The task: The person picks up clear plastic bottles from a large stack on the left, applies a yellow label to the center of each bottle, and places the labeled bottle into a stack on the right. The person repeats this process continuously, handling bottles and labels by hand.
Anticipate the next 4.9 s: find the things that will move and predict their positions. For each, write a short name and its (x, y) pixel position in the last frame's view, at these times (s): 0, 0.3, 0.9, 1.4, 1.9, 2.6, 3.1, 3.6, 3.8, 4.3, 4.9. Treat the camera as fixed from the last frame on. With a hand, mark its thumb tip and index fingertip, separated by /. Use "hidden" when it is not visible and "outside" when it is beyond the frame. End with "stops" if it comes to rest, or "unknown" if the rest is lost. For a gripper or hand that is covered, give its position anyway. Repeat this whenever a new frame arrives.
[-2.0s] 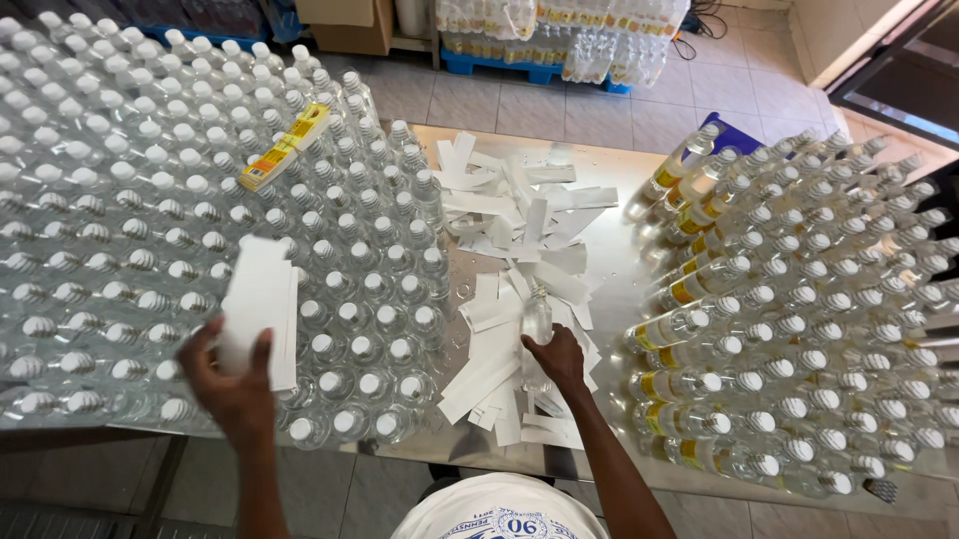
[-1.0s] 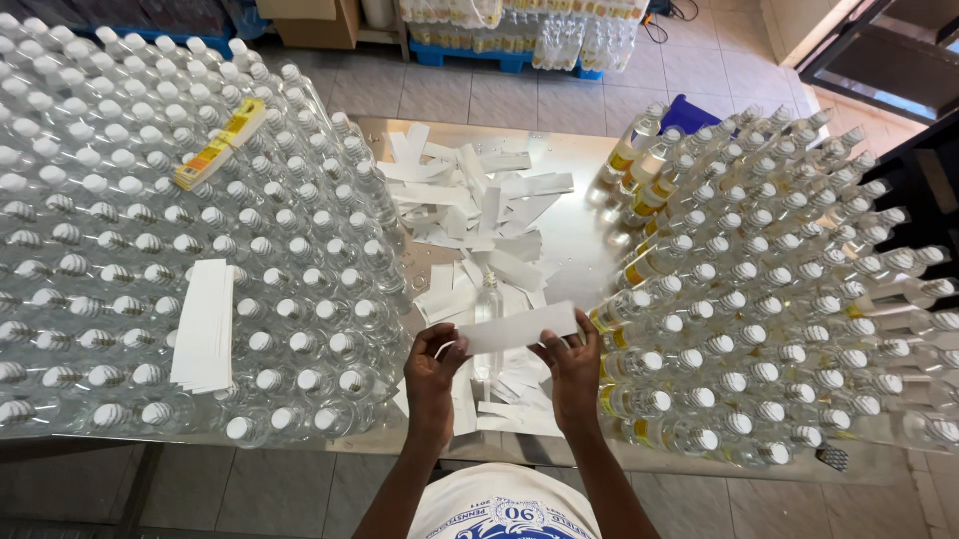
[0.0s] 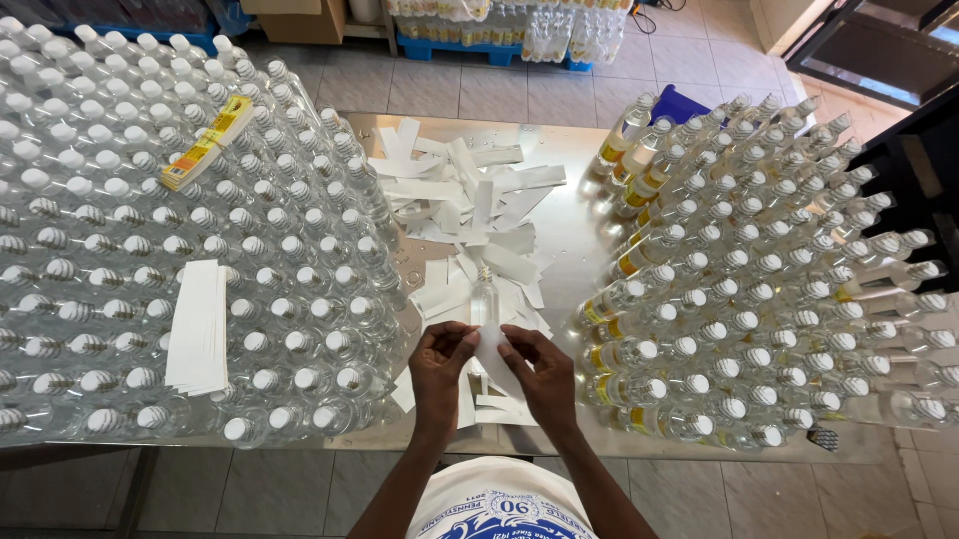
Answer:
yellow bottle label with white back: (493, 356) (512, 347) (502, 345) (494, 357) (502, 351) (481, 358) (499, 369) (503, 335) (553, 317) (555, 293) (481, 339)
white label backing strip: hidden hidden hidden hidden hidden hidden hidden (462, 355) (451, 334) (442, 360) hidden
left hand: (476, 338)/(463, 329) (514, 374)/(488, 332) (486, 351)/(484, 340) (488, 348)/(491, 342) (489, 350)/(491, 344) (475, 332)/(479, 317) (484, 341)/(492, 328) (429, 329)/(438, 333) (411, 340)/(421, 344) (454, 360)/(438, 336) (469, 335)/(466, 328)
right hand: (501, 349)/(504, 330) (543, 326)/(546, 321) (490, 354)/(493, 330) (500, 347)/(495, 335) (518, 341)/(515, 347) (491, 344)/(496, 336) (495, 349)/(489, 341) (536, 330)/(531, 321) (606, 317)/(602, 308) (568, 312)/(567, 303) (479, 365)/(490, 321)

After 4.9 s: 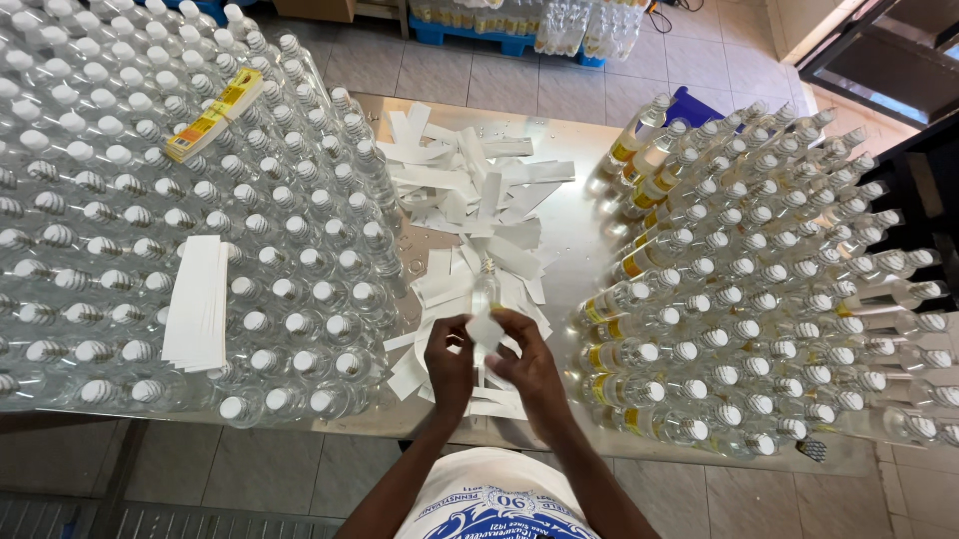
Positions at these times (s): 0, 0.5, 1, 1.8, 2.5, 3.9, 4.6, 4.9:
clear plastic bottle with white cap: (487, 299) (487, 299) (487, 299) (487, 299) (487, 299) (562, 321) (545, 366) (589, 320)
yellow bottle label with white back: (485, 331) (484, 316) (481, 331) (489, 335) (485, 334) (502, 330) (518, 375) (579, 323)
left hand: (473, 327)/(470, 320) (479, 330)/(481, 338) (474, 335)/(471, 344) (477, 342)/(473, 352) (487, 337)/(475, 339) (490, 358)/(458, 319) (529, 394)/(523, 351) (523, 389)/(521, 340)
right hand: (484, 358)/(496, 314) (507, 329)/(498, 333) (491, 334)/(501, 340) (497, 337)/(504, 343) (496, 340)/(520, 339) (490, 351)/(521, 316) (524, 382)/(568, 323) (564, 337)/(600, 294)

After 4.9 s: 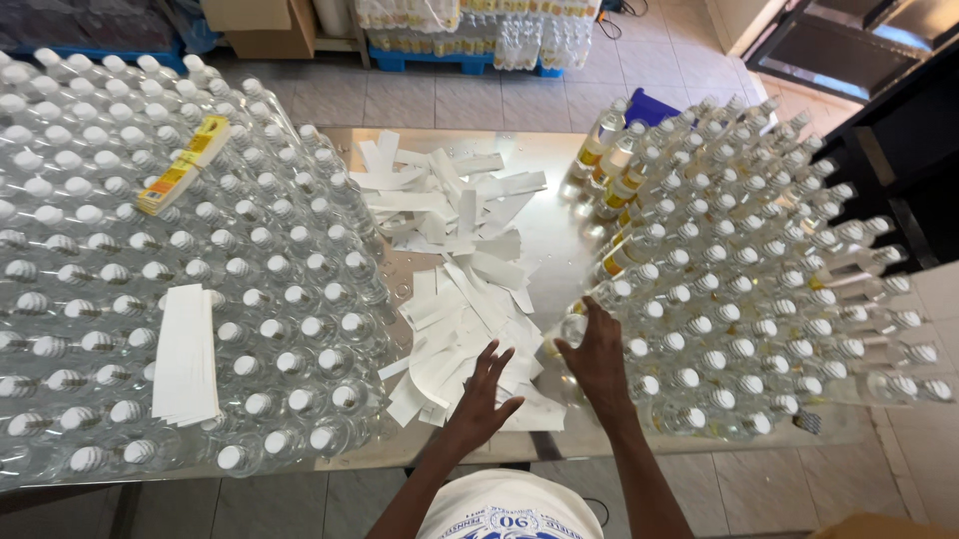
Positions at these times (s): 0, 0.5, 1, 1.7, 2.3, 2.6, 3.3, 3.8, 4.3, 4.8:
clear plastic bottle with white cap: (577, 323) (593, 311) (597, 300) stops
clear plastic bottle with white cap: hidden (357, 339) (364, 336) (476, 307) (466, 318) stops
yellow bottle label with white back: hidden (183, 358) (174, 346) (298, 320) (439, 349) (487, 349) (464, 346) (467, 335) (447, 367) (459, 361)
left hand: (522, 400)/(514, 351) (208, 397)/(185, 383) (181, 382)/(138, 375) (256, 381)/(224, 361) (405, 356)/(395, 343) (476, 345)/(472, 335) (408, 342)/(393, 333) (471, 349)/(474, 321) (447, 344)/(456, 341) (445, 340)/(454, 344)
right hand: (555, 343)/(584, 297) (588, 337)/(616, 303) (369, 363)/(366, 311) (465, 326)/(492, 314) (529, 324)/(521, 319) (486, 358)/(488, 324) (513, 363)/(511, 342) (481, 344)/(485, 336) (463, 349)/(460, 352) (472, 346)/(466, 346)

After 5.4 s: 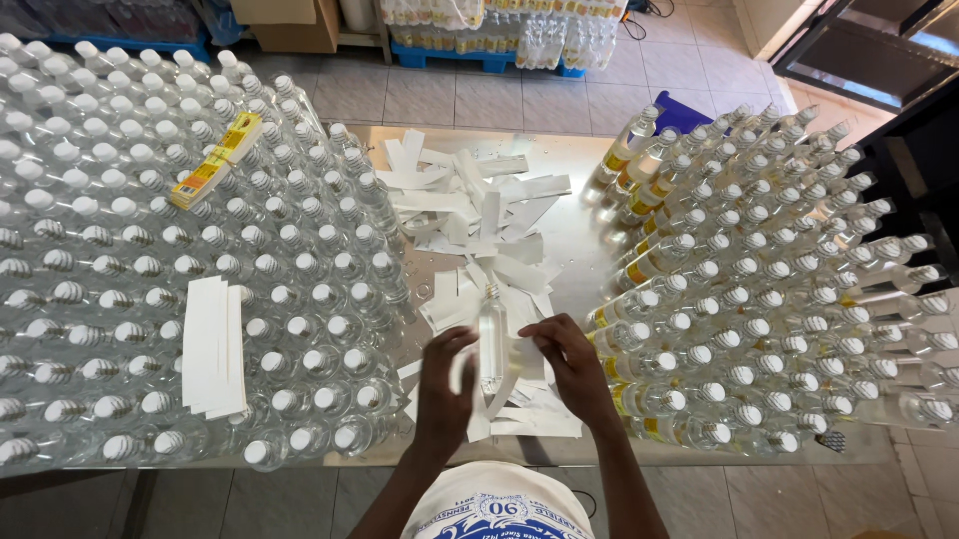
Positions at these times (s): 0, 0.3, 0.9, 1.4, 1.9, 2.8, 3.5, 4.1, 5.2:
yellow bottle label with white back: (518, 367) (511, 372) (479, 371) (492, 365) (420, 341) (472, 326) (507, 353) (476, 332) (379, 332)
left hand: (471, 357)/(475, 338) (497, 360)/(494, 360) (483, 363)/(486, 350) (488, 370)/(496, 360) (377, 361)/(377, 350) (497, 360)/(482, 330) (483, 345)/(480, 339) (452, 332)/(447, 331) (348, 341)/(347, 336)
right hand: (540, 338)/(521, 334) (517, 343)/(515, 331) (498, 343)/(489, 359) (497, 350)/(485, 376) (527, 313)/(508, 313) (471, 343)/(479, 332) (548, 327)/(555, 298) (532, 358)/(534, 346) (523, 353)/(528, 336)

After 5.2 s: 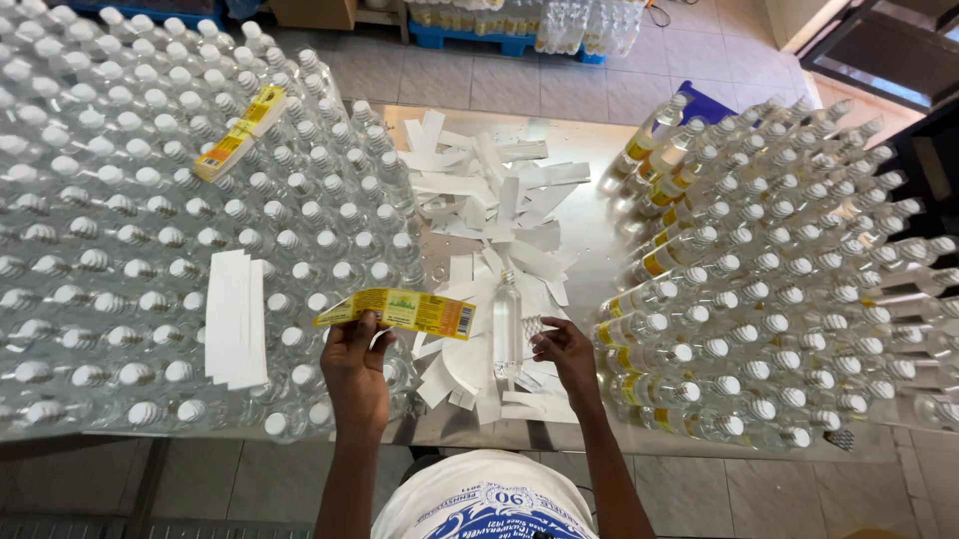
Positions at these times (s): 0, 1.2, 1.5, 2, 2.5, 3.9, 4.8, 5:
yellow bottle label with white back: (399, 310) (511, 346) (510, 350) (515, 347) (512, 348) (491, 351) (489, 346) (491, 343)
small clear plastic cap seal: (532, 326) (556, 359) (549, 352) (554, 348) (553, 350) (529, 359) hidden hidden
left hand: (369, 317)/(366, 312) (491, 348)/(486, 346) (486, 354)/(482, 355) (490, 352)/(484, 353) (488, 351)/(482, 353) (470, 354)/(470, 354) (473, 352)/(473, 351) (475, 348)/(479, 351)
right hand: (538, 338)/(543, 321) (562, 374)/(559, 371) (554, 360)/(552, 354) (558, 356)/(557, 353) (557, 357)/(559, 353) (527, 361)/(526, 356) (526, 347)/(524, 347) (520, 345)/(517, 345)

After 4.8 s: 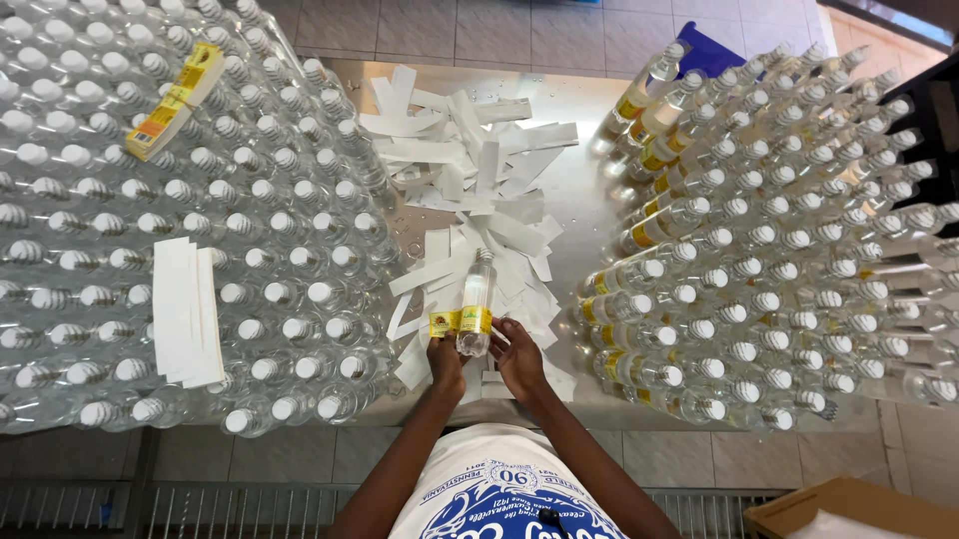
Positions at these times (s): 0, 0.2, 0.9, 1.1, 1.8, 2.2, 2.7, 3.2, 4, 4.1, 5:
clear plastic bottle with white cap: (477, 305) (479, 304) (484, 302) (485, 295) (501, 291) (588, 266) stops
yellow bottle label with white back: (468, 320) (470, 318) (484, 316) (485, 310) (514, 308) (580, 280) stops
small clear plastic cap seal: hidden hidden hidden hidden (560, 340) (601, 391) (566, 323) (420, 342) (315, 310) (306, 305) (308, 278)
left hand: (451, 327)/(452, 325) (452, 324)/(457, 326) (468, 325)/(464, 302) (493, 311)/(467, 299) (532, 326)/(514, 290) (595, 288)/(584, 256) (538, 297)/(545, 289) (413, 342)/(417, 331) (316, 320)/(309, 303) (311, 313)/(305, 298) (307, 288)/(308, 274)
right hand: (506, 322)/(503, 322) (499, 320)/(496, 320) (504, 319)/(500, 317) (505, 318)/(502, 319) (564, 348)/(565, 343) (607, 395)/(610, 396) (577, 331)/(582, 321) (429, 346)/(424, 336) (326, 313)/(315, 307) (318, 308)/(306, 302) (324, 282)/(325, 280)

